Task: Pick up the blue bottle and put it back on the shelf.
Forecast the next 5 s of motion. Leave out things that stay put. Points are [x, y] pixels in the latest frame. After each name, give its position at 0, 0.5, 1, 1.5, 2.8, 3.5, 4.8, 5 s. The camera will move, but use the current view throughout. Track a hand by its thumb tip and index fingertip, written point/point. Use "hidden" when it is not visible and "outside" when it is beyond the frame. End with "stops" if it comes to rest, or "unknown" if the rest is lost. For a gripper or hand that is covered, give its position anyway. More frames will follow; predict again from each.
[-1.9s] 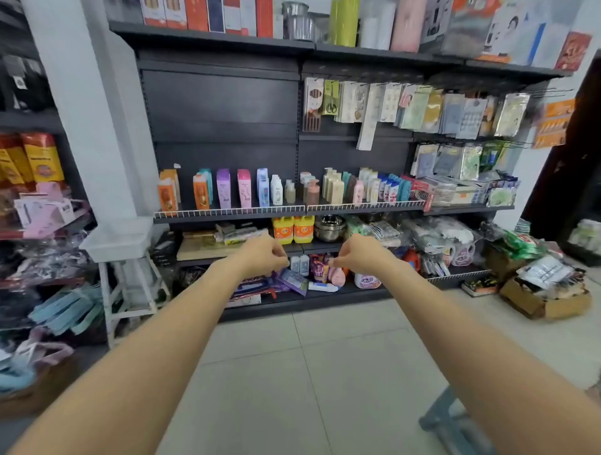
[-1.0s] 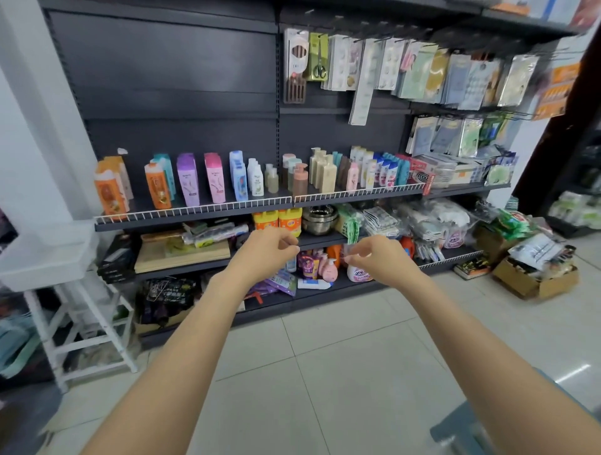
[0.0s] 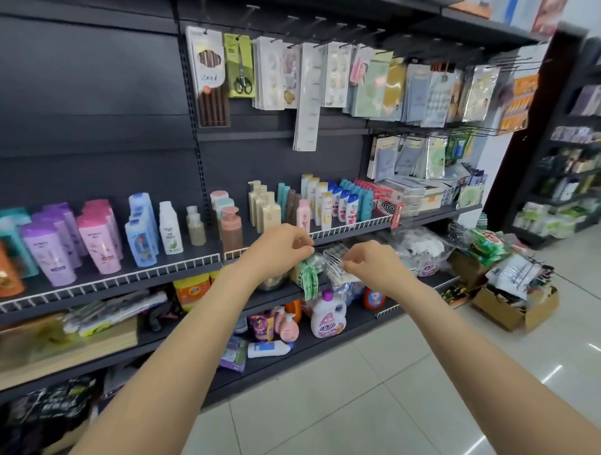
light blue shampoo bottle: hidden hidden hidden hidden [348, 179] [348, 179] [347, 163] [350, 157]
left hand: [312, 246]/[314, 243] [338, 201]/[339, 201] [361, 185]/[362, 186] [389, 173]/[388, 174] [359, 165]/[358, 166] [342, 175]/[337, 173] [342, 171]/[333, 167] [345, 165]/[343, 166]
right hand: [341, 260]/[342, 260] [354, 208]/[354, 213] [372, 193]/[372, 195] [401, 178]/[400, 181] [368, 164]/[365, 166] [352, 171]/[348, 171] [353, 150]/[351, 147] [358, 146]/[355, 143]

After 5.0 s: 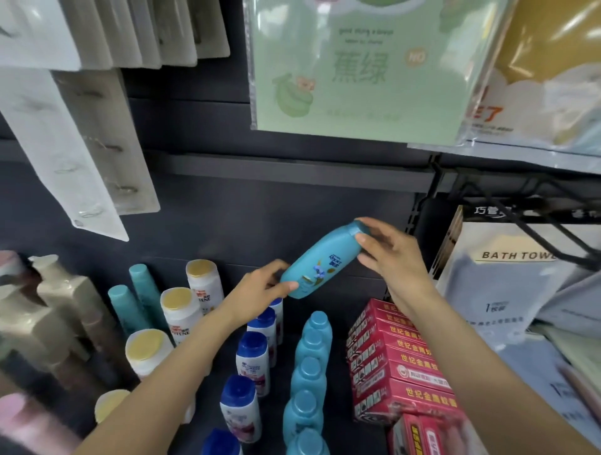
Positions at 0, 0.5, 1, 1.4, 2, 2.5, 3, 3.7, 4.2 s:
light blue shampoo bottle: [324, 260] [318, 257] [305, 254] [305, 248] [308, 243] [311, 262] [322, 274] [314, 305] [316, 309]
left hand: [297, 283]/[296, 278] [286, 275]/[279, 261] [274, 277]/[259, 234] [272, 274]/[261, 226] [264, 243]/[271, 254] [272, 261]/[283, 287] [266, 297]/[266, 272] [271, 307]/[272, 282] [274, 312]/[274, 287]
right hand: [356, 233]/[354, 218] [359, 232]/[356, 231] [354, 247]/[348, 229] [353, 247]/[349, 222] [356, 237]/[350, 215] [340, 236]/[342, 222] [324, 262]/[326, 243] [316, 304]/[313, 289] [319, 305]/[319, 298]

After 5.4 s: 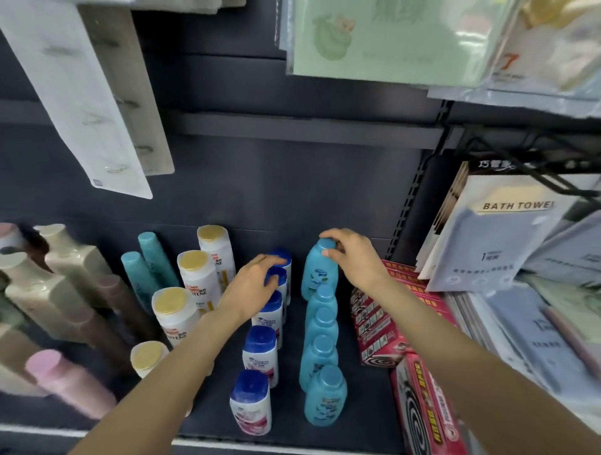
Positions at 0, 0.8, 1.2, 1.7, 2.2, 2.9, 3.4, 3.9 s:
light blue shampoo bottle: [320, 270] [316, 229] [321, 236] [318, 240] [322, 242] [334, 267] [322, 284] [322, 283]
left hand: [274, 274]/[285, 257] [274, 225]/[280, 235] [293, 256]/[283, 219] [288, 263]/[276, 223] [273, 234]/[285, 258] [287, 284]/[287, 263] stops
right hand: [324, 249]/[320, 234] [366, 207]/[361, 193] [373, 228]/[365, 217] [372, 223]/[362, 214] [367, 214]/[363, 210] [331, 250]/[337, 240] [318, 278]/[329, 266] [325, 273]/[327, 263]

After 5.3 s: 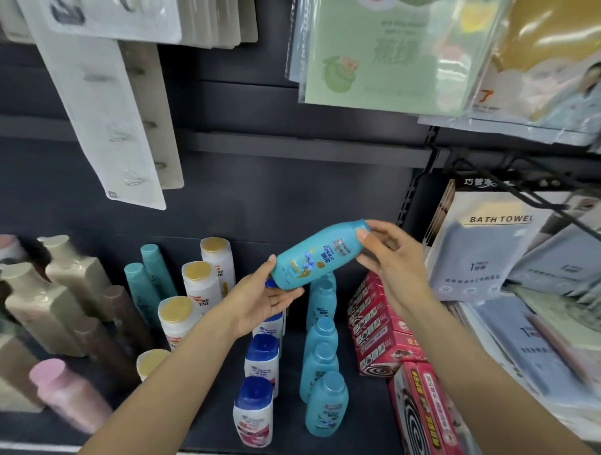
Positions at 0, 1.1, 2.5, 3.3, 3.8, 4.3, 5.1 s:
light blue shampoo bottle: [319, 254] [290, 268] [324, 273] [309, 311] [309, 316] [305, 338] [305, 338]
light blue shampoo bottle: [321, 337] [321, 337] [321, 337] [321, 337] [321, 337] [320, 334] [317, 291]
left hand: [275, 255]/[292, 271] [265, 302]/[261, 254] [278, 315]/[279, 293] [282, 324]/[283, 293] [281, 325]/[282, 293] [275, 325]/[278, 296] [282, 297]/[285, 290]
right hand: [358, 232]/[358, 225] [343, 254]/[340, 230] [344, 252]/[353, 239] [319, 307]/[324, 291] [323, 310]/[326, 292] [321, 329]/[321, 310] [343, 260]/[345, 253]

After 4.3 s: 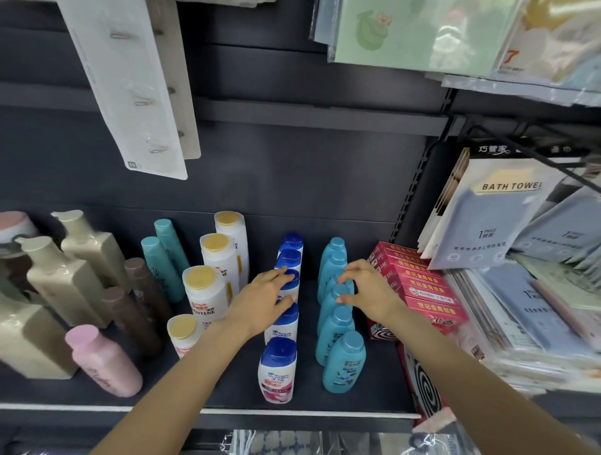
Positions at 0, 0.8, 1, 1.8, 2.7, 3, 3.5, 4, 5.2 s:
light blue shampoo bottle: [334, 301] [335, 258] [330, 253] [326, 248] [322, 251] [339, 253] [337, 291] [331, 306] [362, 374]
left hand: [293, 291]/[294, 265] [303, 263]/[303, 258] [289, 248]/[303, 260] [293, 273]/[296, 236] [276, 248]/[294, 257] [283, 274]/[283, 261] [294, 300]/[292, 267] [294, 301]/[291, 268] [289, 326]/[288, 295]
right hand: [336, 296]/[335, 278] [363, 225]/[365, 219] [377, 227]/[373, 220] [378, 234]/[370, 221] [369, 222]/[365, 213] [366, 224]/[370, 207] [340, 273]/[341, 257] [339, 300]/[338, 285] [338, 321]/[336, 298]

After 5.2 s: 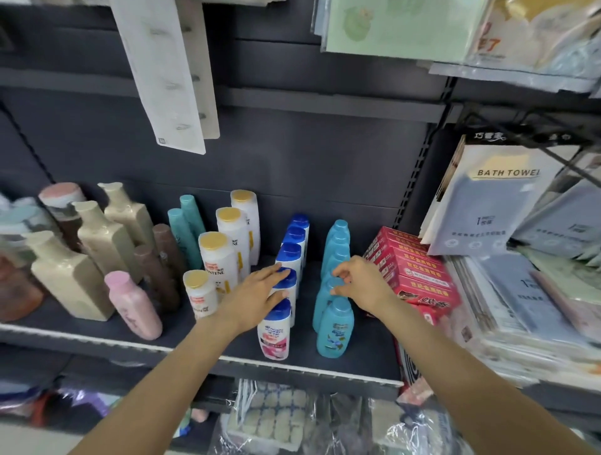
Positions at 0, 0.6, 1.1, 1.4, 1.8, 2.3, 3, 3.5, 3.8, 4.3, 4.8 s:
light blue shampoo bottle: [328, 296] [324, 277] [331, 258] [332, 260] [329, 263] [322, 247] [335, 254] [339, 273] [330, 289] [330, 298] [332, 299]
left hand: [286, 289]/[289, 264] [286, 284]/[287, 263] [291, 245]/[305, 259] [295, 253]/[297, 257] [301, 290]/[299, 247] [293, 265]/[289, 234] [297, 263]/[301, 261] [291, 299]/[293, 270] stops
right hand: [331, 289]/[332, 270] [335, 253]/[337, 238] [383, 236]/[381, 229] [396, 247]/[391, 228] [387, 254]/[389, 225] [387, 242]/[380, 224] [364, 231]/[375, 218] [348, 257]/[354, 237] [340, 285]/[338, 263] [340, 298]/[337, 280] [342, 293]/[340, 278]

